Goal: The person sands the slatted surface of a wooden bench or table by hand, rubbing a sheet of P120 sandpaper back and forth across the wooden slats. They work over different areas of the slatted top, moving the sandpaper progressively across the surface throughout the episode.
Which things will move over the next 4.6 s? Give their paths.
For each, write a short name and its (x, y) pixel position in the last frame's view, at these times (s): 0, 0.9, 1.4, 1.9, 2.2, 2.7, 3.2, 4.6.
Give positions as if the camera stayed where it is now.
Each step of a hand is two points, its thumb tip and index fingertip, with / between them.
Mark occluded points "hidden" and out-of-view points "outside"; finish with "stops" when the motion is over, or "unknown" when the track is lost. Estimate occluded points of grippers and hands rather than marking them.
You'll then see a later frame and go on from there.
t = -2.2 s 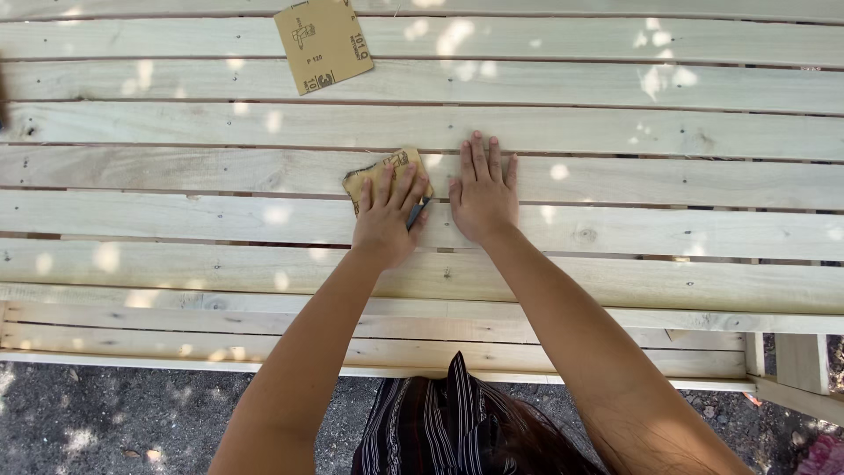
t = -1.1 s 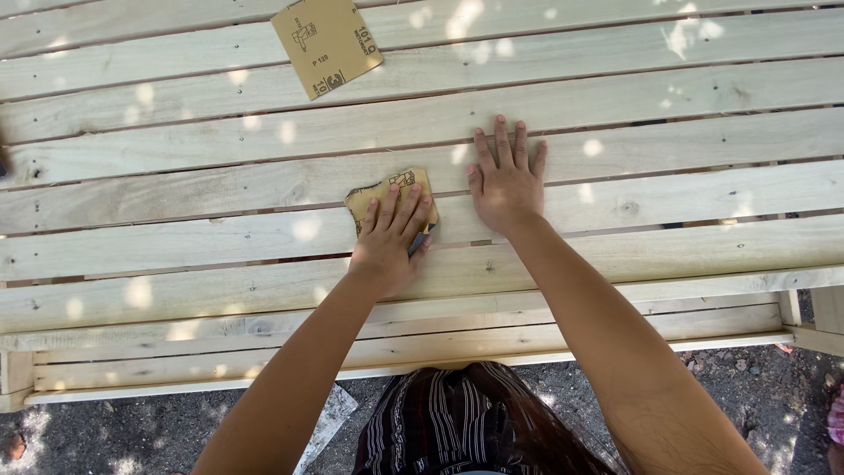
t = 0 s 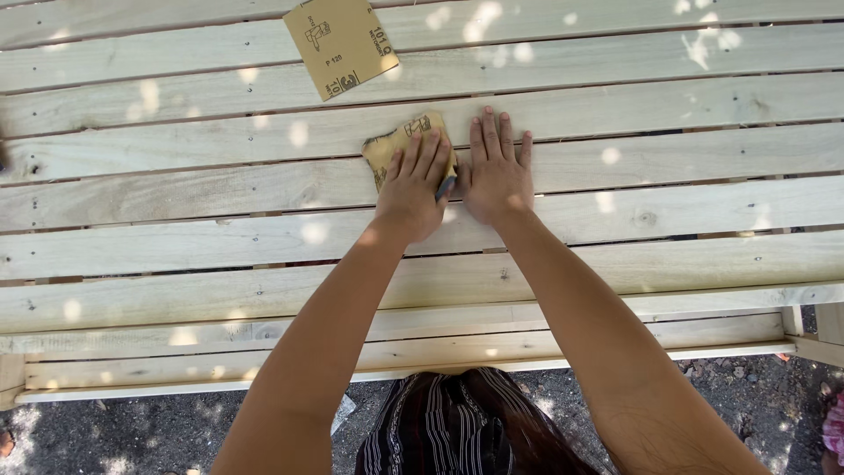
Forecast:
folded tan sandpaper: (409, 153) (397, 208) (400, 185) (417, 117) (403, 206) (409, 164) (406, 99) (422, 108)
left hand: (453, 183)/(448, 132) (439, 240)/(437, 194) (448, 213)/(438, 167) (464, 137)/(450, 92) (442, 240)/(439, 193) (455, 191)/(451, 142) (459, 114)/(445, 71) (479, 125)/(460, 69)
right hand: (461, 164)/(478, 119) (459, 164)/(476, 122) (460, 164)/(476, 123) (465, 161)/(477, 122) (466, 164)/(478, 124) (468, 155)/(485, 119) (463, 158)/(478, 126) (479, 148)/(487, 117)

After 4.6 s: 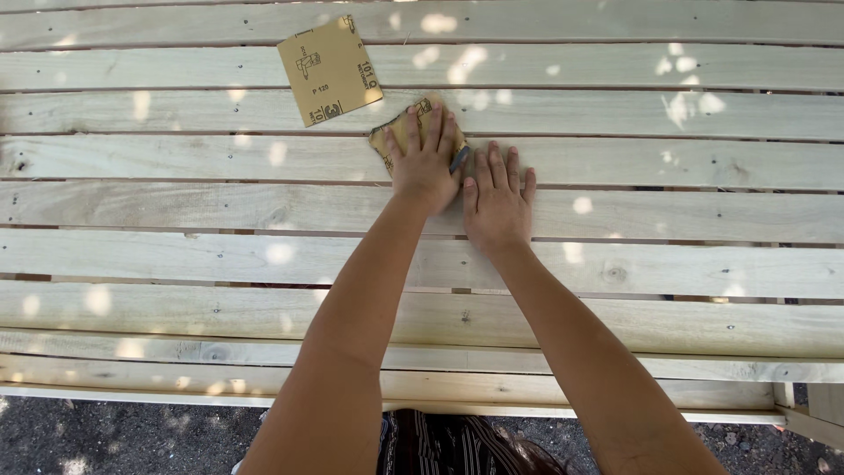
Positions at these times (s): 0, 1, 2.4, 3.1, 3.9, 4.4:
folded tan sandpaper: (417, 139) (423, 235) (325, 184) (372, 181) (390, 178) (385, 117)
left hand: (471, 160)/(456, 105) (462, 268)/(459, 217) (363, 190)/(364, 183) (416, 180)/(416, 175) (436, 204)/(436, 163) (431, 128)/(410, 85)
right hand: (470, 182)/(481, 153) (477, 175)/(492, 147) (491, 174)/(506, 151) (495, 173)/(511, 148) (487, 183)/(502, 157) (479, 179)/(493, 151)

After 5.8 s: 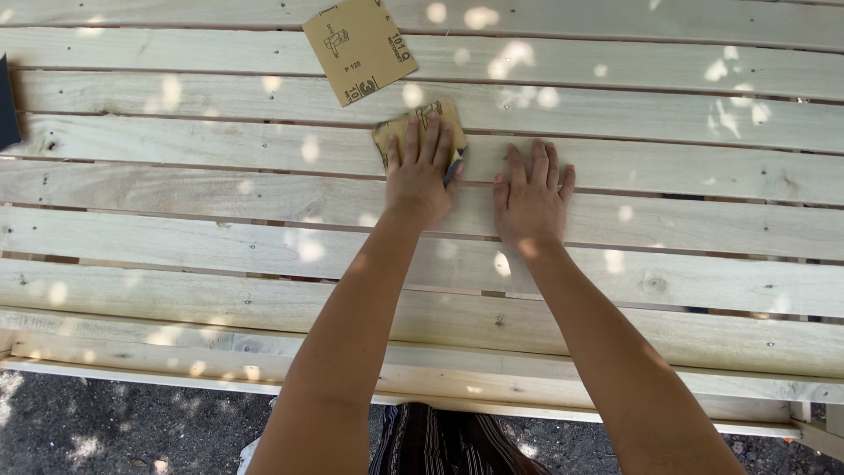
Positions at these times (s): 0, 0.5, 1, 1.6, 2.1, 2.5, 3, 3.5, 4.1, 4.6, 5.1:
folded tan sandpaper: (419, 137) (412, 109) (417, 177) (416, 200) (435, 210) (452, 123) (443, 155) (378, 209) (376, 236) (395, 197) (407, 124)
left hand: (462, 159)/(448, 116) (457, 128)/(446, 87) (457, 208)/(456, 164) (455, 238)/(457, 192) (475, 247)/(479, 200) (496, 157)/(497, 114) (483, 191)/(483, 148) (417, 234)/(416, 194) (418, 268)/(420, 222) (438, 234)/(439, 189) (451, 150)/(448, 106)
right hand: (500, 174)/(514, 145) (496, 182)/(509, 152) (492, 182)/(507, 152) (488, 182)/(502, 152) (505, 168)/(513, 149) (501, 170)/(510, 151) (496, 173)/(505, 150) (476, 182)/(492, 151) (458, 184)/(487, 143) stops

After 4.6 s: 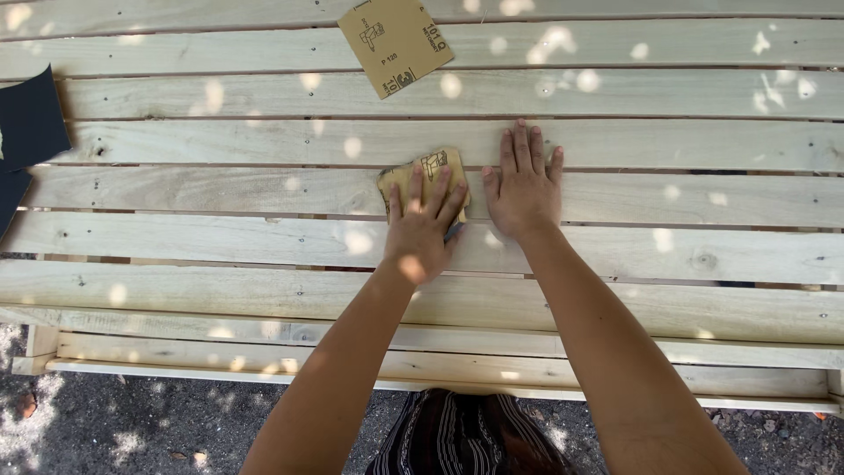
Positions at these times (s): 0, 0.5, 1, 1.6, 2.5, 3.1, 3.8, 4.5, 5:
folded tan sandpaper: (423, 190) (432, 116) (432, 142) (428, 168) (429, 141) (432, 114) (429, 110) (443, 127) (449, 116)
left hand: (467, 225)/(466, 180) (477, 141)/(472, 97) (479, 176)/(476, 133) (471, 198)/(461, 151) (474, 173)/(460, 126) (481, 142)/(468, 98) (475, 137)/(468, 96) (487, 158)/(478, 109) (495, 139)/(489, 96)
right hand: (486, 168)/(509, 132) (487, 173)/(506, 136) (488, 173)/(505, 132) (487, 171)/(506, 134) (487, 174)/(502, 140) (486, 176)/(496, 144) (496, 165)/(506, 139) (494, 162)/(506, 136) (517, 174)/(534, 142)

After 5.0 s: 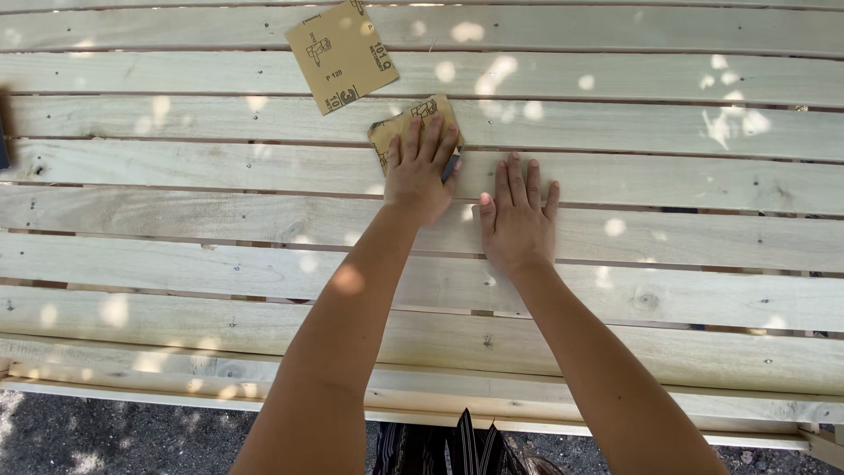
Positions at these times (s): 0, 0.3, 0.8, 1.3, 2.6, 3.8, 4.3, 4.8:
folded tan sandpaper: (415, 137) (420, 214) (445, 127) (423, 164) (337, 148) (336, 215) (329, 230) (329, 133)
left hand: (461, 161)/(457, 118) (461, 255)/(462, 203) (494, 161)/(490, 114) (467, 192)/(466, 146) (382, 166)/(372, 125) (371, 261)/(371, 207) (364, 272)/(353, 214) (372, 163)/(359, 115)
right hand: (482, 197)/(502, 165) (486, 187)/(505, 160) (500, 179)/(511, 154) (482, 187)/(495, 162) (407, 215)/(430, 176) (405, 201)/(428, 165) stops

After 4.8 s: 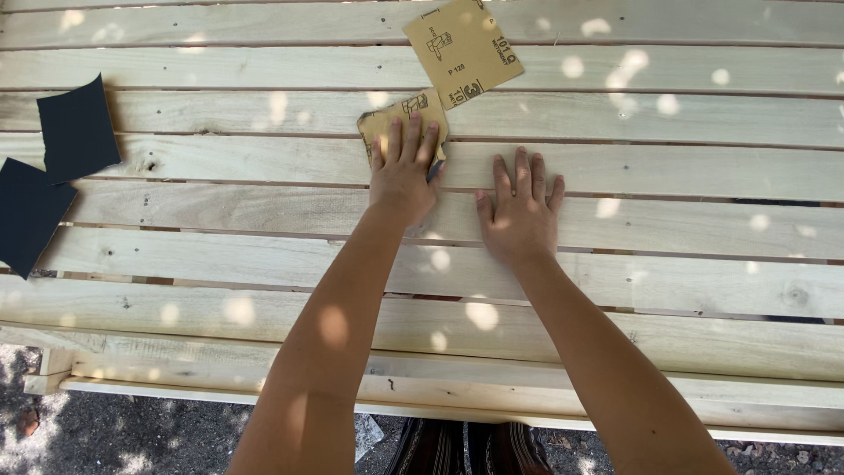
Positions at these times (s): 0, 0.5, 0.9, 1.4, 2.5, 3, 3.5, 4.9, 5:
folded tan sandpaper: (404, 131) (399, 115) (409, 232) (409, 169) (407, 96) (422, 200) (433, 202) (432, 222) (437, 207)
left hand: (446, 160)/(433, 113) (445, 143)/(432, 102) (439, 280)/(437, 221) (447, 208)/(432, 155) (452, 123)/(436, 79) (447, 251)/(451, 193) (463, 243)/(457, 191) (457, 260)/(470, 219) (464, 243)/(471, 203)
right hand: (480, 193)/(500, 158) (480, 200)/(502, 163) (482, 193)/(504, 158) (479, 196)/(501, 159) (475, 201)/(498, 165) (473, 199)/(492, 165) (472, 193)/(485, 165) (503, 199)/(519, 163) (505, 197)/(527, 159)

